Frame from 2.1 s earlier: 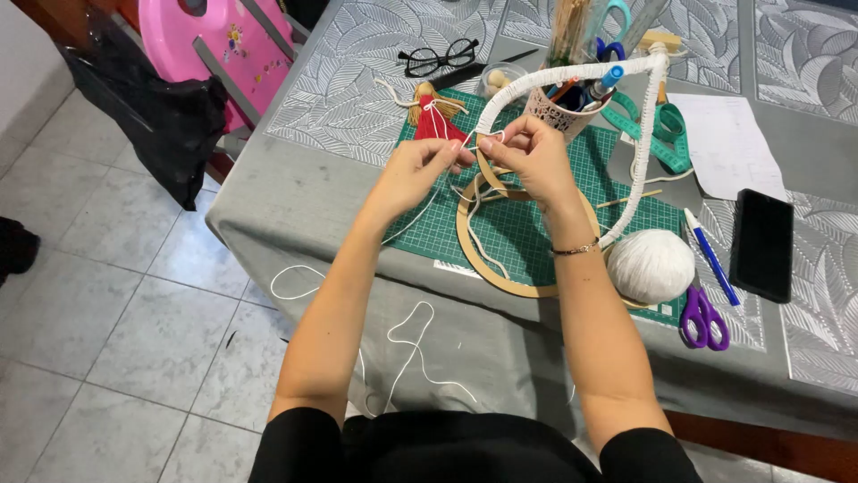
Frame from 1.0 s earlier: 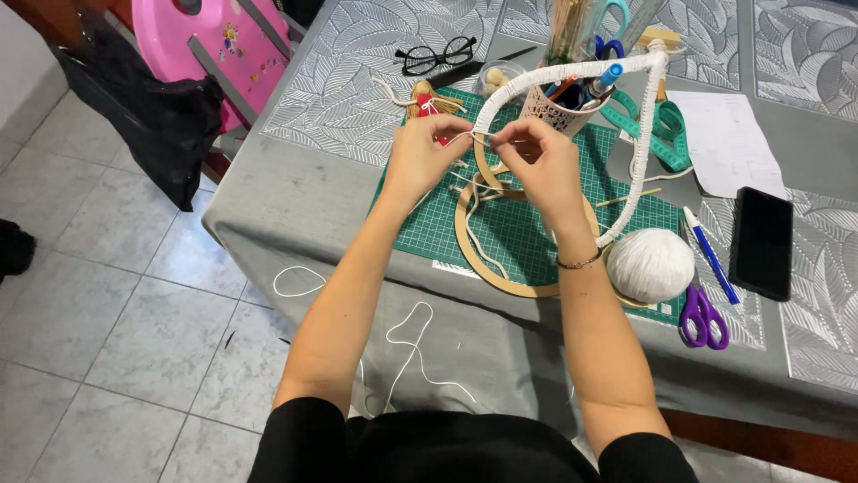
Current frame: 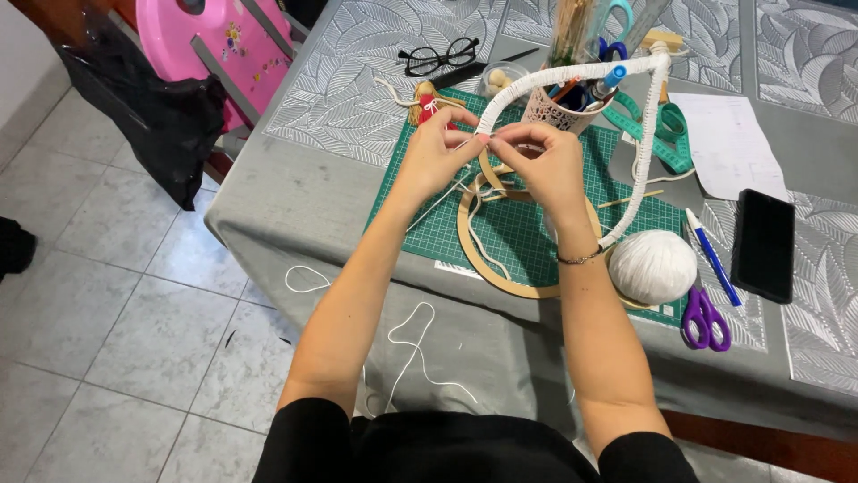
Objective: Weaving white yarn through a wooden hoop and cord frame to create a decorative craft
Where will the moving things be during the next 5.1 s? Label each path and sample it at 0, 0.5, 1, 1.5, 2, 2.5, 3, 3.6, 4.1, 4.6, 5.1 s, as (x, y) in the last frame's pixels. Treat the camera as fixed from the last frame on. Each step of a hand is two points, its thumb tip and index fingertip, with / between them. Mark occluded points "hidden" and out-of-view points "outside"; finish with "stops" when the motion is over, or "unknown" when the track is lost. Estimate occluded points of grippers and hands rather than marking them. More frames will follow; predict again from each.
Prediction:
white yarn strand: (480, 140) (546, 157) (587, 269) (513, 248) (512, 237) (513, 273) (512, 276) (513, 280) (513, 287) (494, 281) (490, 269)
left hand: (487, 142)/(480, 124) (482, 137)/(475, 134) (480, 140)/(476, 130) (484, 137)/(480, 126) (483, 141)/(479, 130) (488, 136)/(484, 129) (489, 140)/(471, 116) (484, 145)/(477, 130) (481, 144)/(469, 124) (478, 146)/(470, 123) (464, 140)/(469, 119)
right hand: (486, 144)/(493, 140) (645, 197)/(632, 215) (747, 472)/outside (573, 261)/(574, 252) (600, 200)/(594, 209) (530, 424)/(531, 421) (589, 236)/(599, 197) (691, 164)/(691, 164) (715, 291)/(692, 295) (631, 233)/(640, 193) (483, 157)/(492, 127)

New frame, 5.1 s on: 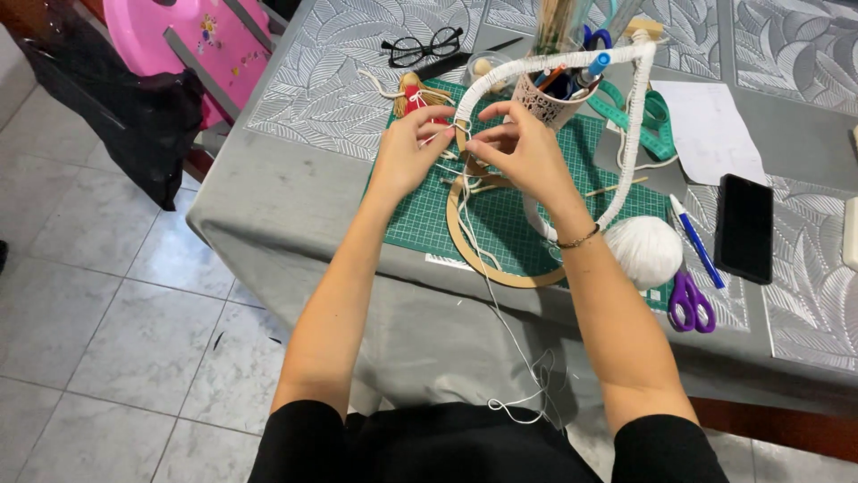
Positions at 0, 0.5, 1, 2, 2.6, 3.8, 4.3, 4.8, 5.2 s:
white yarn strand: (480, 262) (491, 238) (494, 234) (488, 234) (491, 232) (511, 241) (509, 241) (504, 241) (500, 241)
left hand: (452, 133)/(456, 112) (447, 124)/(448, 125) (440, 123)/(438, 126) (466, 140)/(450, 111) (467, 146)/(459, 146) (462, 144)/(471, 128) (468, 145)/(466, 126) (459, 141)/(459, 135) (440, 122)/(439, 115)
right hand: (472, 150)/(480, 119) (485, 136)/(491, 119) (490, 130)/(496, 117) (471, 143)/(476, 146) (476, 127)/(476, 132) (470, 147)/(471, 136) (479, 135)/(490, 132) (464, 140)/(467, 136) (457, 133)/(463, 142)

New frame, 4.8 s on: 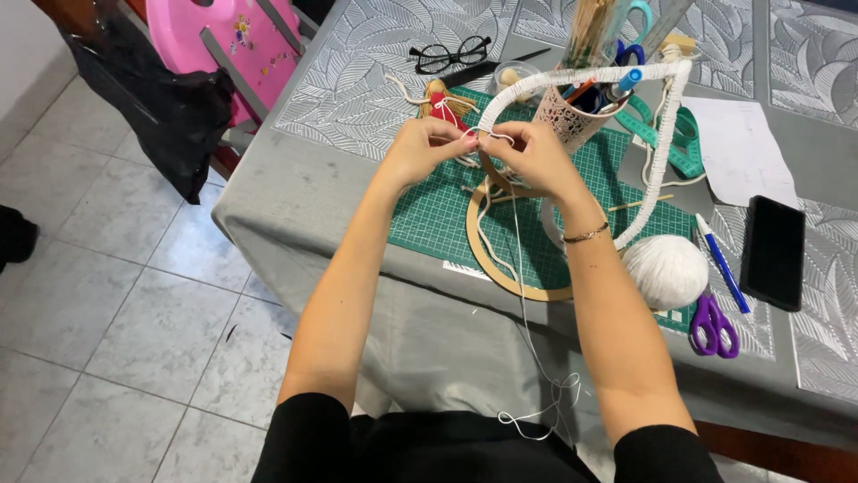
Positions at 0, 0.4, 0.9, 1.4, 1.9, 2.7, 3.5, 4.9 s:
white yarn strand: (519, 248) (515, 248) (509, 249) (392, 251) (405, 247) (429, 271) (426, 261) (422, 259)
left hand: (477, 145)/(477, 139) (459, 126)/(458, 119) (457, 132)/(466, 141) (305, 364)/(305, 371) (407, 220)/(381, 178) (362, 432)/(360, 429) (463, 138)/(462, 138) (462, 128)/(460, 129)
right hand: (483, 145)/(486, 141) (476, 138)/(481, 146) (474, 140)/(485, 149) (475, 133)/(487, 151) (477, 140)/(493, 153) (473, 132)/(485, 151) (508, 147)/(511, 136) (499, 145)/(502, 146)

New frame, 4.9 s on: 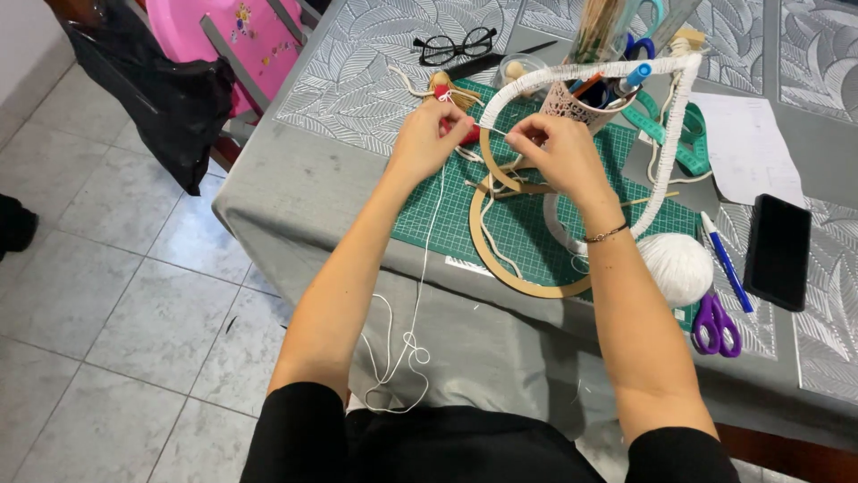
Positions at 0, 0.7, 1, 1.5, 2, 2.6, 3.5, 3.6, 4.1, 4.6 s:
white yarn strand: (426, 255) (423, 262) (422, 256) (425, 251) (424, 252) (425, 251) (430, 253) (432, 252) (432, 251) (449, 253)
left hand: (469, 122)/(467, 123) (492, 150)/(501, 160) (460, 142)/(457, 152) (475, 134)/(478, 131) (469, 152)/(474, 148) (468, 147)/(453, 125) (472, 147)/(485, 135) (471, 147)/(485, 138) (474, 157)/(485, 155) (487, 137)/(485, 137)
right hand: (507, 140)/(509, 140) (507, 132)/(515, 132) (483, 143)/(501, 140) (481, 140)/(499, 138) (481, 139)/(496, 136) (504, 129)/(518, 129) (487, 140)/(488, 126) (486, 142)/(488, 127) (488, 140)/(489, 137) (502, 129)/(501, 143)

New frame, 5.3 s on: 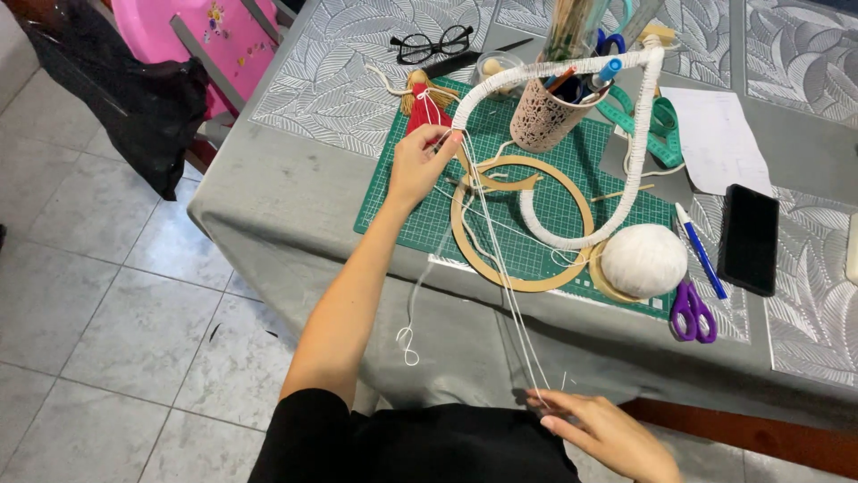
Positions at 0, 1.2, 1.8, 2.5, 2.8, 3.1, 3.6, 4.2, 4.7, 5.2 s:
white yarn strand: (499, 262) (488, 257) (484, 254) (486, 253) (487, 250) (484, 243) (487, 232) stops
left hand: (459, 136)/(461, 136) (458, 140)/(453, 138) (460, 140)/(455, 137) (463, 141)/(458, 139) (452, 137)/(451, 137) (439, 131)/(443, 133) (395, 139)/(388, 121) (392, 125)/(378, 121) (443, 141)/(443, 139) (438, 141)/(439, 140)
right hand: (542, 420)/(526, 392) (525, 340)/(520, 339) (484, 172)/(493, 171) (511, 346)/(510, 325) (476, 181)/(485, 170) (461, 161)/(469, 163) (478, 145)/(483, 142) (458, 147)/(459, 139) (465, 142)/(467, 139) (472, 140)/(475, 140)

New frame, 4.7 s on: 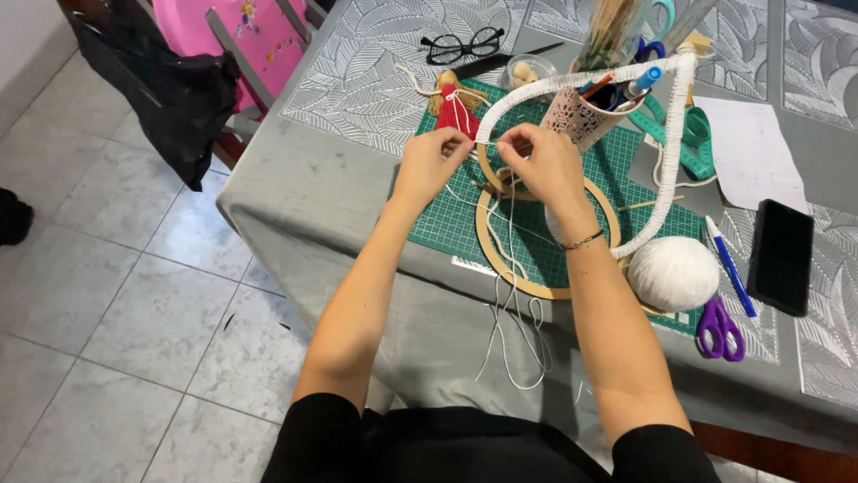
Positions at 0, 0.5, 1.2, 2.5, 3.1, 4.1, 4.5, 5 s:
white yarn strand: (512, 241) (512, 240) (511, 240) (515, 238) (509, 136) (522, 170) (477, 231) (481, 233)
left hand: (472, 146)/(473, 144) (468, 146)/(468, 145) (456, 129)/(466, 141) (487, 150)/(454, 149) (448, 131)/(439, 146) (361, 151)/(358, 160) (389, 149)/(383, 141) (472, 138)/(476, 137)
right hand: (496, 148)/(497, 145) (502, 146)/(506, 147) (490, 159)/(490, 160) (521, 125)/(517, 140) (552, 129)/(543, 149) (689, 325)/(667, 331) (548, 257)/(540, 231) (492, 148)/(503, 137)

